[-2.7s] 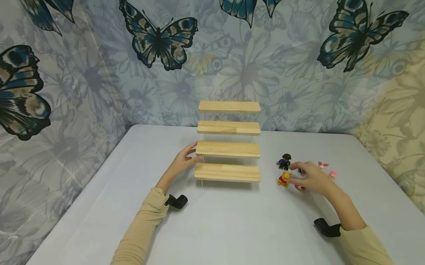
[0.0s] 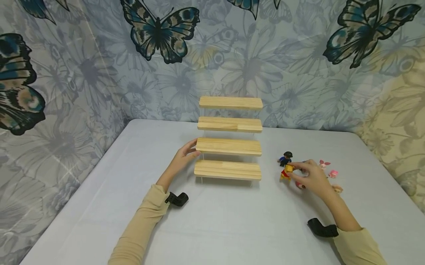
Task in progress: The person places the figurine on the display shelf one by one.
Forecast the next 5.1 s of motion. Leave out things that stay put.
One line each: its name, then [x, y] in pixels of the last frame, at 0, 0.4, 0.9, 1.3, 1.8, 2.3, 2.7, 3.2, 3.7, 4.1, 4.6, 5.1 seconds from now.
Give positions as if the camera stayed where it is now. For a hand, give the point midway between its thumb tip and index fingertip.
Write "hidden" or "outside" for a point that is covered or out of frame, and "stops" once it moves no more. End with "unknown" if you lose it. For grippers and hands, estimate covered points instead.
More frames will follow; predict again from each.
yellow Winnie the Pooh figurine: [287, 172] [287, 171] [289, 171] [291, 167] [293, 162] [294, 154] [287, 148] [281, 138] [272, 137] [265, 130] [257, 125] [250, 120]
right hand: [296, 171] [297, 169] [298, 168] [301, 165] [303, 159] [305, 150] [298, 144] [292, 133] [282, 130] [275, 123] [268, 118] [261, 114]

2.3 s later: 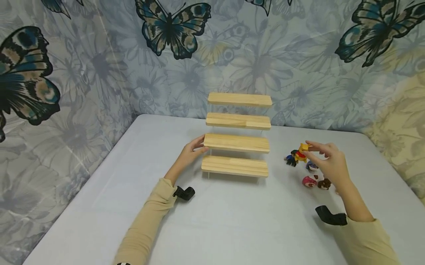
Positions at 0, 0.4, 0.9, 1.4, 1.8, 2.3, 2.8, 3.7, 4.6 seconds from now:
yellow Winnie the Pooh figurine: [302, 152] [296, 146] [290, 136] [281, 135] [275, 128] [267, 122] [259, 117] [241, 101] [228, 90]
right hand: [313, 149] [308, 142] [302, 131] [292, 128] [285, 121] [278, 115] [271, 111] [252, 94] [237, 82]

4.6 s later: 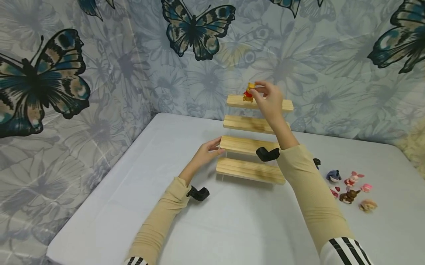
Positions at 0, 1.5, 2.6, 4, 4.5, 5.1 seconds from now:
yellow Winnie the Pooh figurine: [249, 93] [236, 94] stops
right hand: [258, 85] [245, 85] [257, 96] [313, 135] [320, 150] [338, 161]

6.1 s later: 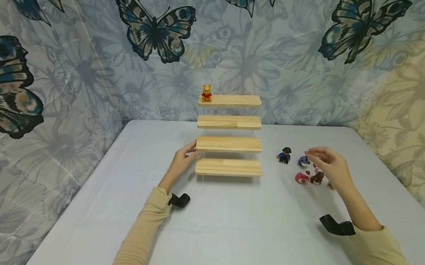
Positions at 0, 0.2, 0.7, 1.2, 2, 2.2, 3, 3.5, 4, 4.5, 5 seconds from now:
pink Lotso bear head figurine: [302, 177] [302, 177] [302, 177] [302, 177] [302, 179] [302, 179] [297, 170] [291, 166] [287, 161] [285, 158] [284, 152]
right hand: [316, 154] [315, 158] [316, 166] [315, 171] [313, 173] [313, 173] [309, 166] [303, 162] [301, 156] [300, 152] [298, 146]

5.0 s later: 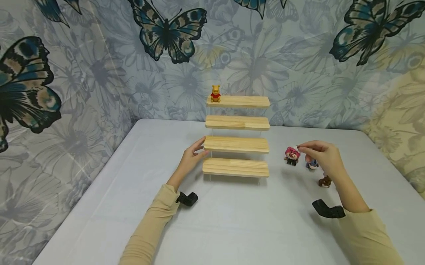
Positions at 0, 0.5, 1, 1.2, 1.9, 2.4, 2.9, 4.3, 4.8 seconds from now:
pink Lotso bear head figurine: [292, 154] [290, 147] [285, 141] [282, 139] [277, 133] [269, 127] [259, 120] [243, 103] [233, 100]
right hand: [307, 148] [304, 141] [299, 134] [296, 131] [290, 125] [281, 119] [272, 112] [254, 93] [243, 90]

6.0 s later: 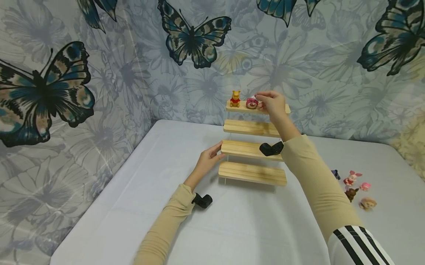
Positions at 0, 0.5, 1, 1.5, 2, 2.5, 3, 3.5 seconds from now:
right hand: [262, 93] [262, 93] [279, 93] [288, 99] [300, 102] [311, 108] [314, 121] [323, 137]

